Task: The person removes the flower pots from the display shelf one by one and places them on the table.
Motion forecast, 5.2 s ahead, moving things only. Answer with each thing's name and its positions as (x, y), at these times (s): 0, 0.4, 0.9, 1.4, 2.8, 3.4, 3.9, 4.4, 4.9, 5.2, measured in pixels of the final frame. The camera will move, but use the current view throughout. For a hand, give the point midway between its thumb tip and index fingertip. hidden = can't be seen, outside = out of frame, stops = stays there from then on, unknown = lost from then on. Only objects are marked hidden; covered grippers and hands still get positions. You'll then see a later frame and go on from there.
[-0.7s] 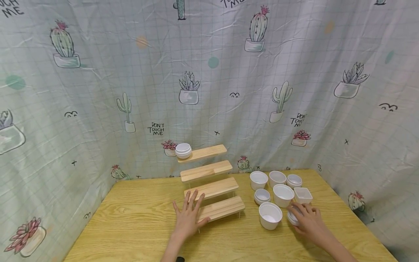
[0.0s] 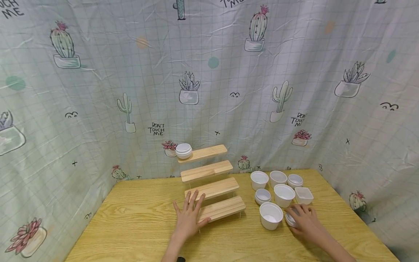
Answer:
right hand: (285, 219) (283, 218) (283, 218) (284, 214) (243, 186) (223, 177) (204, 165) (189, 157) (179, 152) (177, 152)

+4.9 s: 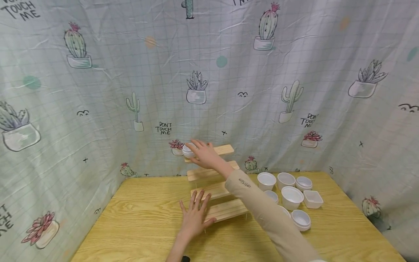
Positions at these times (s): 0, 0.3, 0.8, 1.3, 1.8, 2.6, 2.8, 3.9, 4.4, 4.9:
small round white ribbed pot: (189, 150) (189, 150) (189, 151) (190, 152) (195, 153) (202, 158) (203, 160) (222, 175) (237, 181) (252, 191)
right hand: (186, 152) (183, 152) (183, 153) (185, 153) (189, 155) (195, 159) (197, 161) (215, 177) (230, 185) (246, 195)

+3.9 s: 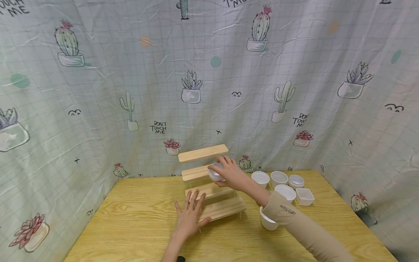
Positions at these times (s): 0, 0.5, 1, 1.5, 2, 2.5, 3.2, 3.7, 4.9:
small round white ribbed pot: (217, 173) (231, 180) (246, 189) (263, 200) (280, 201) (296, 207) (311, 212) (314, 214) (311, 215)
right hand: (210, 176) (224, 184) (240, 193) (256, 203) (271, 204) (288, 210) (304, 215) stops

